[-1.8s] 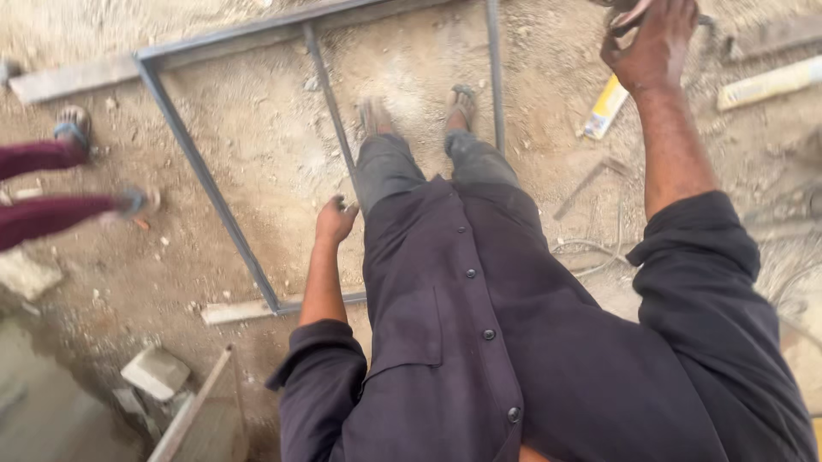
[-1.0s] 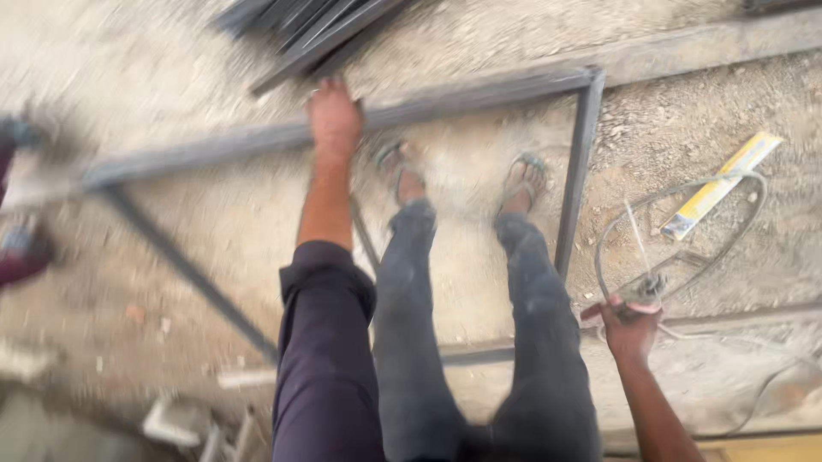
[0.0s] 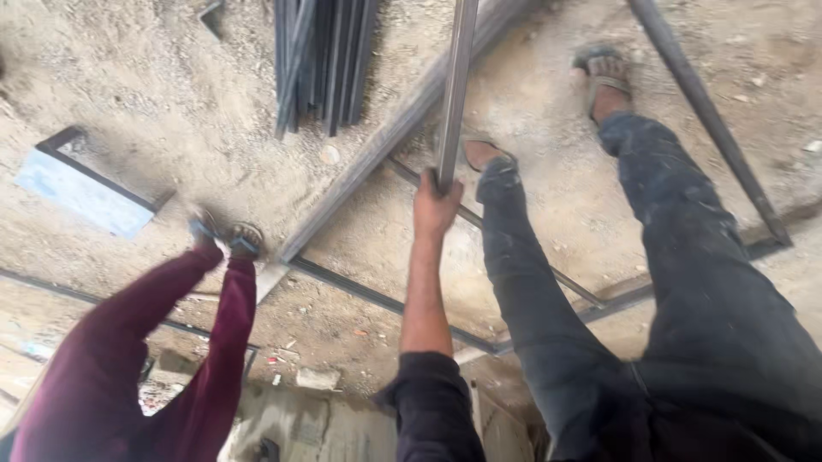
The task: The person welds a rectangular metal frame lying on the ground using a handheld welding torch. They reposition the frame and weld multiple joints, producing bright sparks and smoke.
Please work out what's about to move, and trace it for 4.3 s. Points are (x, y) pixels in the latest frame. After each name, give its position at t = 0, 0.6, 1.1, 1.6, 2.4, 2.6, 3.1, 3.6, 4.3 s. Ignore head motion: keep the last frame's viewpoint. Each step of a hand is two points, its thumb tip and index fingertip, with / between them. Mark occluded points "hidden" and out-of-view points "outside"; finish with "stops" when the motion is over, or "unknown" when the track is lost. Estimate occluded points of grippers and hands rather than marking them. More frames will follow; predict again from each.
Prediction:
red-handled welding electrode holder: (778, 192) (712, 115) (686, 174) (662, 181) (693, 295) (684, 315) (733, 355) (733, 305) outside
long square steel tube: (460, 64) (431, 222) (444, 325) (471, 333) (486, 325) (474, 306) (479, 304) (476, 347) (475, 324)
left hand: (455, 174)/(437, 168) (480, 389)/(471, 384) (531, 416)/(521, 416) (536, 395)/(527, 400) (532, 377)/(529, 370) (524, 354)/(517, 349) (528, 344)/(519, 342) (505, 370)/(488, 367) (540, 349)/(521, 336)
right hand: (646, 109)/(681, 85) (675, 156)/(733, 86) (652, 208)/(695, 165) (644, 213)/(663, 167) (659, 288)/(662, 272) (654, 308)/(644, 281) (705, 344)/(699, 309) (739, 321)/(743, 303) outside

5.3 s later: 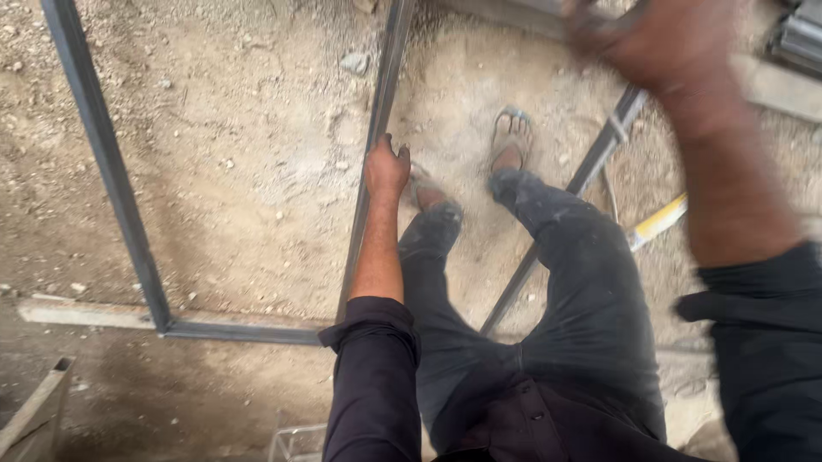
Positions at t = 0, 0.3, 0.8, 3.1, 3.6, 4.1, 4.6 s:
red-handled welding electrode holder: (610, 19) outside outside hidden hidden outside outside
long square steel tube: (379, 122) (390, 112) (392, 110) (450, 172) (442, 174) (418, 154) (422, 60)
left hand: (407, 148)/(389, 137) (420, 61)/(386, 40) (408, 20)/(396, 20) (431, 258)/(429, 256) (425, 259)/(423, 255) (394, 229)/(393, 230) (363, 7)/outside
right hand: (556, 20)/outside (524, 6)/outside outside unknown

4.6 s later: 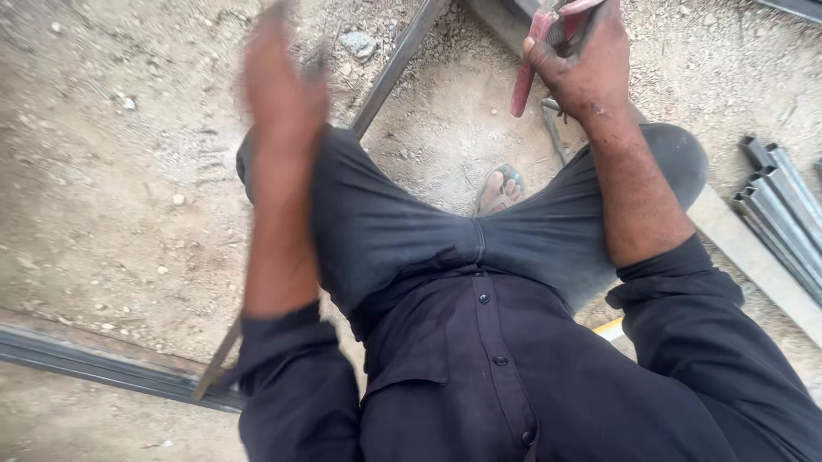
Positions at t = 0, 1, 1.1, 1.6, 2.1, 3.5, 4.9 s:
red-handled welding electrode holder: (552, 26) outside outside (561, 7) (560, 7) (561, 11) (556, 14)
long square steel tube: (360, 126) (357, 97) (357, 98) (359, 101) (357, 99) (356, 102) (349, 103)
left hand: (319, 50)/(278, 5) outside (419, 0)/outside (422, 3)/(419, 1) (421, 4)/(419, 5) (421, 2)/(422, 0) (420, 0)/(421, 7)
right hand: (531, 49)/(576, 7) (525, 23)/outside (529, 27)/outside (529, 42)/outside (529, 43)/outside stops

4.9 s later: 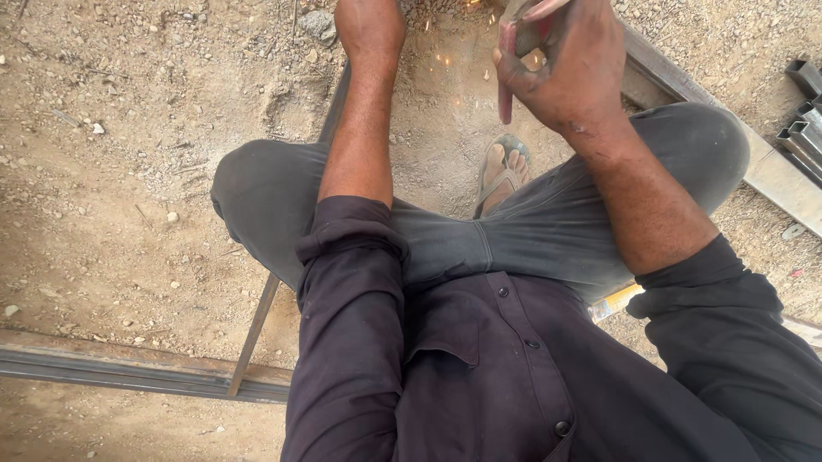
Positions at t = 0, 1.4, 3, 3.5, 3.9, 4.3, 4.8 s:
red-handled welding electrode holder: (529, 26) (527, 38) (527, 42) (531, 37) (532, 38) (533, 32) (564, 16)
right hand: (509, 57)/(546, 13) (514, 62)/(542, 26) (508, 64)/(534, 30) (519, 68)/(553, 26) (518, 70)/(558, 22) (519, 63)/(559, 17) (542, 27)/(562, 15)

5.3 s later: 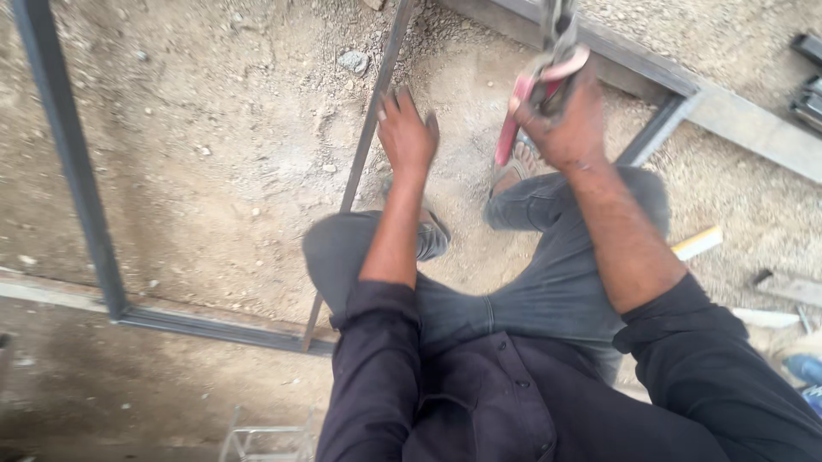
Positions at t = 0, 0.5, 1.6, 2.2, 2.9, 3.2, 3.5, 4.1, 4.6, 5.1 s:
red-handled welding electrode holder: (552, 74) (537, 239) (558, 347) (554, 335) (504, 440) outside outside outside outside (420, 402)
left hand: (430, 115)/(400, 87) (348, 320)/(327, 306) (299, 329)/(289, 319) (275, 353)/(259, 342) (261, 415)/(251, 404) (298, 408)/(287, 395) (331, 395)/(316, 376) (338, 380)/(328, 357) (268, 403)/(256, 390) (276, 415)/(267, 401)
right hand: (514, 105)/(555, 68) (508, 255)/(536, 228) (539, 339)/(546, 330) (531, 340)/(545, 327) (483, 434)/(496, 423) outside/(507, 461) outside outside outside/(475, 460) (402, 406)/(418, 398)

